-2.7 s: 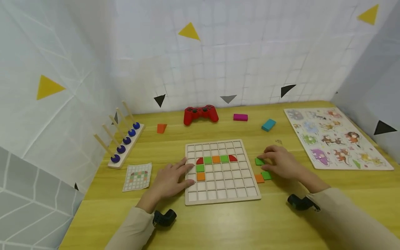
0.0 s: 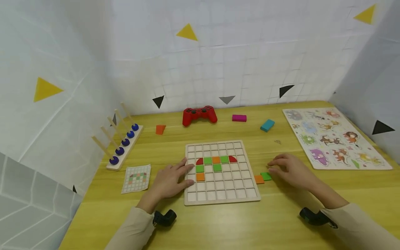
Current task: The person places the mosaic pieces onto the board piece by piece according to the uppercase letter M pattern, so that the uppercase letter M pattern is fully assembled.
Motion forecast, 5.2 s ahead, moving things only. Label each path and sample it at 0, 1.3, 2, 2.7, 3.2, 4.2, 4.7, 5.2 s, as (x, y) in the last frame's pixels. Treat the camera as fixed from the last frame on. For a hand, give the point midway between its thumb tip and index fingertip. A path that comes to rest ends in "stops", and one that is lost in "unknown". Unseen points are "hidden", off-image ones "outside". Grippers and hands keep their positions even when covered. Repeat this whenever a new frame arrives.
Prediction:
green square mosaic tile: (266, 176) (262, 172) (247, 168) (239, 164) (235, 166) stops
right hand: (271, 169) (267, 174) (252, 169) (245, 165) (242, 167) (251, 163) (262, 179) (263, 180)

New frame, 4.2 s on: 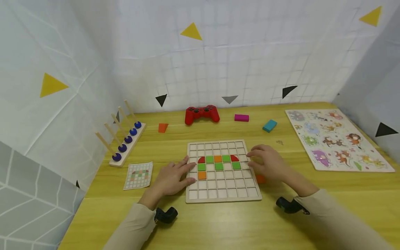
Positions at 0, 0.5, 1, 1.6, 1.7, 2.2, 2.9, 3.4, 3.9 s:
orange square mosaic tile: (261, 178) (261, 178) (261, 178) (262, 178) (263, 176) (255, 172) (242, 173) (238, 172) hidden
right hand: (253, 163) (263, 179) (265, 180) (267, 180) (267, 179) (259, 174) (247, 176) (243, 174) unknown

